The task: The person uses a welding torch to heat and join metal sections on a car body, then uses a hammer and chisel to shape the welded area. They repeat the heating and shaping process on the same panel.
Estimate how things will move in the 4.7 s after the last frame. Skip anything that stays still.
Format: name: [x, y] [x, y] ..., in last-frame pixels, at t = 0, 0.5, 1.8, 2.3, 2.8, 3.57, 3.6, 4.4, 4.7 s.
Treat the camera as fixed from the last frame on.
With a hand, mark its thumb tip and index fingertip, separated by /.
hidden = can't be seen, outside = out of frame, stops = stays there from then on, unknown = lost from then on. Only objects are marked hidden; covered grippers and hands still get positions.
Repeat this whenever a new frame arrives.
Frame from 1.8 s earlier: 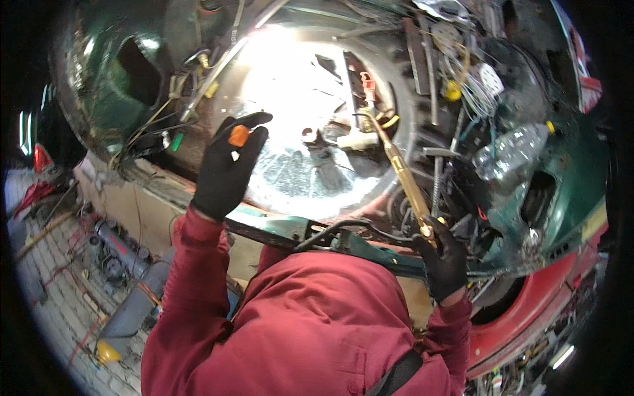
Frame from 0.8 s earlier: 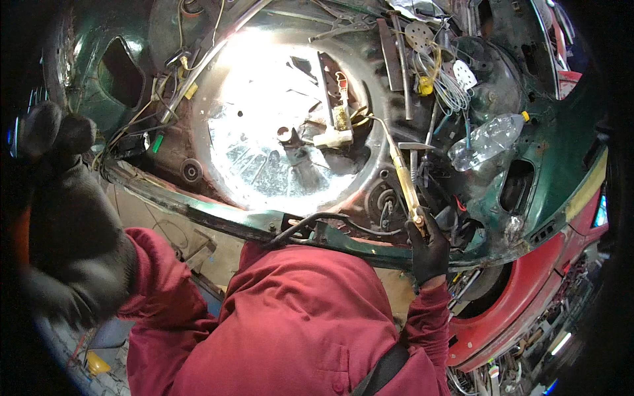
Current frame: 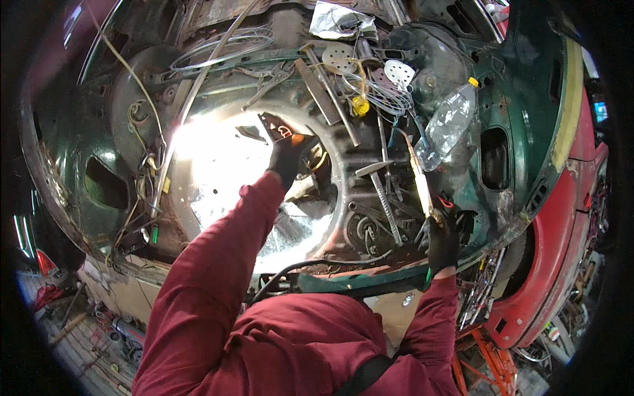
brass welding torch: [421, 184] [413, 182] [427, 210] [427, 210] [427, 210] [427, 210] [427, 210] [437, 187] [375, 210]
orange lighter: [297, 140] [328, 101] [193, 332] outside hidden [127, 296] [138, 270] [221, 202] [235, 200]
amber-framed glasses: hidden hidden [279, 320] outside outside hidden hidden hidden hidden
left hand: [317, 142]/[319, 145] [353, 102]/[345, 113] [201, 303]/[182, 300] outside unknown
right hand: [433, 223]/[439, 213] [433, 230]/[453, 218] [353, 312]/[352, 292] outside outside [454, 233]/[471, 203] [449, 237]/[466, 209] [453, 259]/[458, 239] [398, 285]/[412, 258]

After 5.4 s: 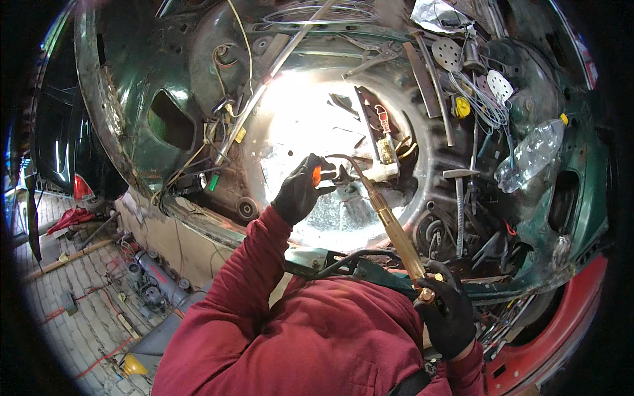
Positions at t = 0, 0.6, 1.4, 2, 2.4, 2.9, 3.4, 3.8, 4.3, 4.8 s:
brass welding torch: [393, 228] [394, 224] [384, 210] [387, 210] [397, 212] [423, 210] [420, 204] [418, 204] [419, 213] [447, 237]
orange lighter: [316, 176] [322, 185] [378, 222] [379, 222] [382, 230] hidden hidden hidden hidden hidden
left hand: [309, 156]/[329, 162] [314, 165]/[328, 184] [394, 226]/[394, 229] [403, 233]/[400, 234] [406, 244]/[398, 236] [417, 287]/[444, 258] [415, 283]/[442, 260] [414, 281]/[441, 259] [407, 282]/[424, 257] [426, 221]/[430, 218]
right hand: [412, 309]/[422, 279] [414, 301]/[420, 270] [411, 287]/[412, 255] [418, 283]/[425, 264] [422, 287]/[428, 270] [440, 278]/[448, 256] [436, 285]/[450, 258] [434, 286]/[449, 258] [440, 275]/[442, 262] [456, 301]/[457, 293]

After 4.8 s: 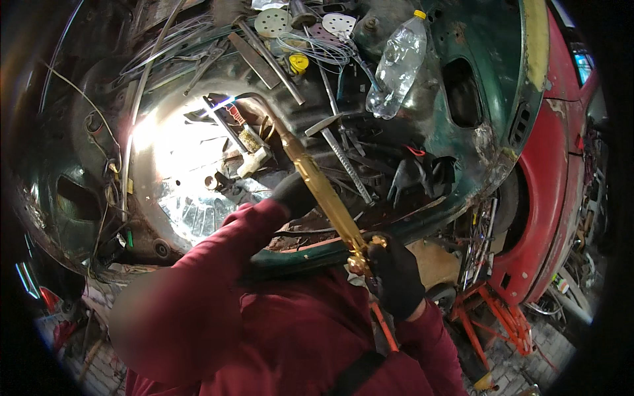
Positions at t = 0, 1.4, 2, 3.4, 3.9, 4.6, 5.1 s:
brass welding torch: [322, 193] [359, 101] [260, 137] [226, 161] [199, 142] [218, 156] [278, 166]
slim hammer with rebar handle: [338, 153] [161, 214] [161, 205] [165, 206] [163, 205] [179, 211] [264, 202]
left hand: [320, 188]/[324, 183] [149, 236]/[151, 222] [157, 221]/[157, 217] [161, 215]/[163, 209] [156, 213]/[160, 208] [186, 238]/[191, 228] [252, 239]/[258, 232]
right hand: [365, 254]/[363, 245] [413, 143]/[415, 153] [297, 135]/[315, 140] [245, 156]/[265, 162] [211, 129]/[229, 127] [234, 149]/[253, 148] [321, 196]/[332, 188]

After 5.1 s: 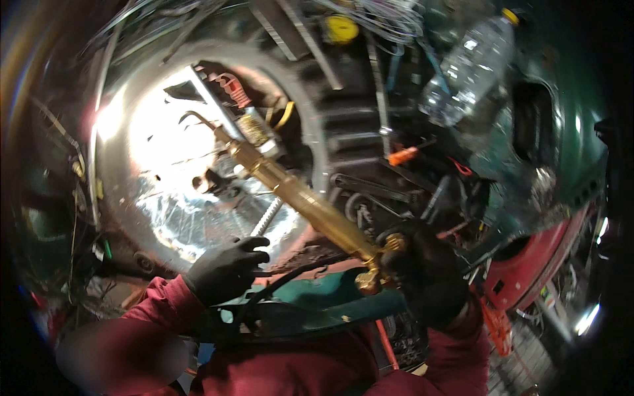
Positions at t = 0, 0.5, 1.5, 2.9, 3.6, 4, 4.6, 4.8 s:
brass welding torch: [302, 198] [342, 217] [353, 210] [323, 204] [319, 198] [319, 197] [362, 193] [360, 197]
orange lighter: [402, 155] [402, 155] [214, 183] hidden hidden hidden hidden [277, 202]
slim hammer with rebar handle: [266, 220] [279, 161] [229, 199] stops
left hand: [254, 274]/[261, 264] [278, 236]/[289, 224] [235, 183]/[232, 179] [365, 319]/[382, 275] [362, 315]/[367, 277] [360, 311]/[369, 273] [272, 242]/[271, 225] [278, 239]/[274, 218]
right hand: [377, 260]/[387, 239] [406, 291]/[412, 265] [437, 279]/[431, 264] [401, 265]/[390, 259] [407, 261]/[398, 249] [406, 261]/[404, 245] [413, 275]/[407, 268] [410, 274]/[408, 265]

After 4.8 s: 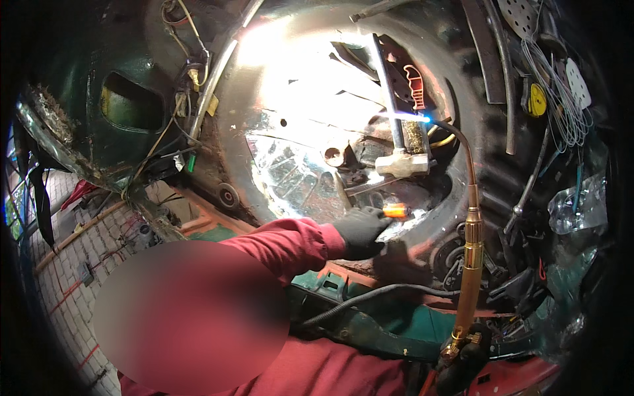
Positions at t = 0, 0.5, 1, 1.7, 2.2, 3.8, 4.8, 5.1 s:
brass welding torch: [473, 255] [473, 258] [463, 254] [483, 184] [421, 127] [381, 153] [355, 177] [343, 182]
orange lighter: [395, 210] [377, 222] stops
slim hammer with rebar handle: [365, 187] [363, 188] [313, 200] [227, 163] [255, 151] [268, 153] [247, 164] [244, 164]
left hand: [377, 243]/[383, 222] [341, 186]/[333, 193] [280, 185]/[274, 184] [213, 184]/[205, 181] [237, 174]/[230, 172] [242, 185]/[241, 177] [251, 187]/[253, 179] [253, 183]/[251, 178]
right hand: [468, 340]/[467, 330] [471, 345]/[467, 328] [475, 337]/[461, 333] [494, 294]/[491, 287] [484, 184]/[496, 186] [441, 188]/[440, 202] [394, 209]/[408, 210] [380, 214]/[393, 212]

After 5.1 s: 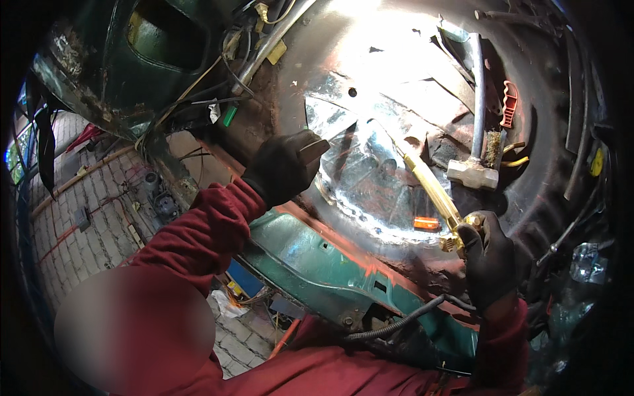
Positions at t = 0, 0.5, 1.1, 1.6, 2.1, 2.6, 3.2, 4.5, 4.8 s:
brass welding torch: [428, 182] [422, 174] [417, 169] [417, 171] [411, 169] [411, 163] [427, 164] [500, 195] [507, 198]
slim hammer with rebar handle: [332, 136] [336, 135] [331, 129] [318, 124] [320, 128] [318, 119] [322, 126] [331, 132] [326, 134]
left hand: [318, 157]/[317, 151] [319, 153]/[318, 150] [312, 153]/[310, 149] [297, 144]/[298, 139] [308, 149]/[312, 139] [311, 137]/[313, 127] [310, 145]/[313, 135] [320, 150]/[321, 143] [325, 149]/[317, 144]
right hand: [464, 227]/[470, 226] [451, 212]/[460, 209] [448, 208]/[461, 206] [446, 208]/[460, 206] [441, 208]/[454, 206] [443, 203]/[457, 200] [454, 198]/[470, 197] [519, 297]/[520, 273] [525, 299]/[518, 289]

